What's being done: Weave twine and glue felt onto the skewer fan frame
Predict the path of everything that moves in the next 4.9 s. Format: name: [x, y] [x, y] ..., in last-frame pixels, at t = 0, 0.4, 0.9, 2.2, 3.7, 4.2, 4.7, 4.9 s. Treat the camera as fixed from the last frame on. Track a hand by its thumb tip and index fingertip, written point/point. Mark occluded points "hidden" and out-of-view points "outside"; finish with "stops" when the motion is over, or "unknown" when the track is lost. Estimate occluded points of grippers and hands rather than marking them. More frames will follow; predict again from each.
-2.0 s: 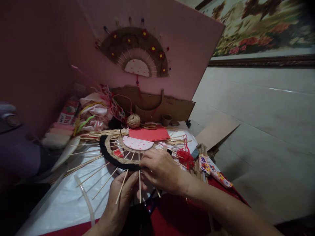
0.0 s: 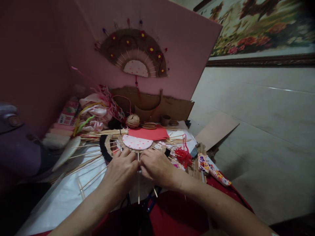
floral hot glue gun: [211, 168] [211, 168] [209, 167] [168, 164] [159, 165] [160, 164] [160, 163] [162, 162]
right hand: [142, 166]/[143, 166] [168, 155]/[168, 160] [213, 178]/[210, 166] [167, 172]/[170, 188] [156, 169]/[167, 182] [157, 171]/[169, 183] [157, 171]/[169, 184] [159, 170]/[172, 184]

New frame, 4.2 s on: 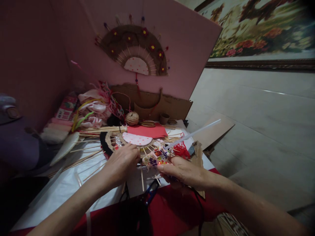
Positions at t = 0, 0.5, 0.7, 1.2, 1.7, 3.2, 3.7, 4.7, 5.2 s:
floral hot glue gun: [159, 159] [159, 159] [161, 157] [158, 159] [159, 159] [210, 155] [202, 162] [207, 170] [207, 170]
left hand: [137, 156]/[137, 163] [138, 156]/[138, 162] [137, 156]/[137, 163] [138, 157]/[139, 163] [138, 157]/[139, 162] [137, 157]/[138, 164] [137, 158]/[137, 165] [139, 163]/[140, 170] [137, 162]/[140, 166]
right hand: [156, 166]/[168, 177] [156, 166]/[168, 178] [158, 164]/[170, 178] [157, 166]/[171, 182] [158, 168]/[169, 182] [206, 159]/[205, 158] [202, 159]/[195, 158] [149, 165]/[144, 161] [146, 167]/[142, 166]

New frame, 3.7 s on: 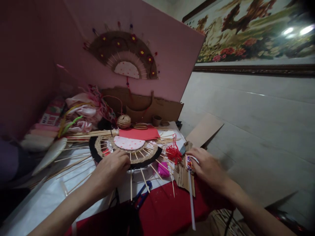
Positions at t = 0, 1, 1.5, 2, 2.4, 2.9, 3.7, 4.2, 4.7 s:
floral hot glue gun: [192, 162] [196, 169] stops
right hand: [191, 159]/[185, 158] [140, 168]/[135, 165] [136, 170]/[132, 170] [138, 166]/[133, 166] [136, 167]/[131, 167] [133, 175]/[132, 175] [138, 178]/[130, 176] [133, 175]/[131, 173] [134, 174]/[132, 176]

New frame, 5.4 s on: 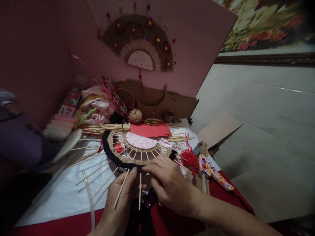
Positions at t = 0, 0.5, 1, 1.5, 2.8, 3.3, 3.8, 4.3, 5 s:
right hand: [152, 177]/[143, 173] [157, 180]/[143, 162] [159, 176]/[146, 153] [156, 176]/[144, 151] [155, 181]/[141, 160] [156, 178]/[142, 157] [157, 179]/[143, 156] [148, 173]/[138, 158] [146, 171]/[138, 156]

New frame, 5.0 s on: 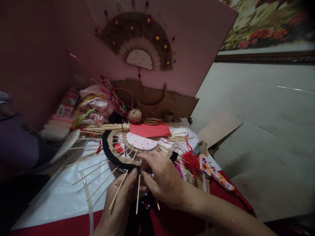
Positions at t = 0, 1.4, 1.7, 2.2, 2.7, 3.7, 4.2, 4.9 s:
right hand: [145, 172]/[137, 157] [149, 171]/[139, 158] [151, 176]/[137, 162] [151, 180]/[136, 159] [152, 175]/[143, 162] [143, 174]/[140, 173] [148, 175]/[147, 179] [150, 177]/[148, 181]

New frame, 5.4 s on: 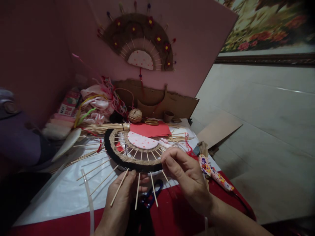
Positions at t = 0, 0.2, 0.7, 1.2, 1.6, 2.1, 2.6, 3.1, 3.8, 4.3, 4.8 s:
left hand: [141, 170]/[143, 170] [140, 168]/[141, 167] [137, 173]/[135, 165] [132, 170]/[134, 167] [133, 173]/[132, 167] [133, 174]/[131, 164] [136, 175]/[133, 165] [140, 178]/[138, 169] [141, 181]/[138, 172] [141, 181]/[136, 169] [141, 182]/[136, 170]
right hand: [166, 159]/[162, 165] [154, 167]/[153, 167] [144, 172]/[142, 170] [141, 167]/[139, 166] [138, 166]/[137, 165] [140, 160]/[139, 161] [167, 155]/[171, 161] [179, 158]/[181, 165] [160, 175]/[152, 177] [171, 163]/[166, 167] [168, 168]/[163, 172]

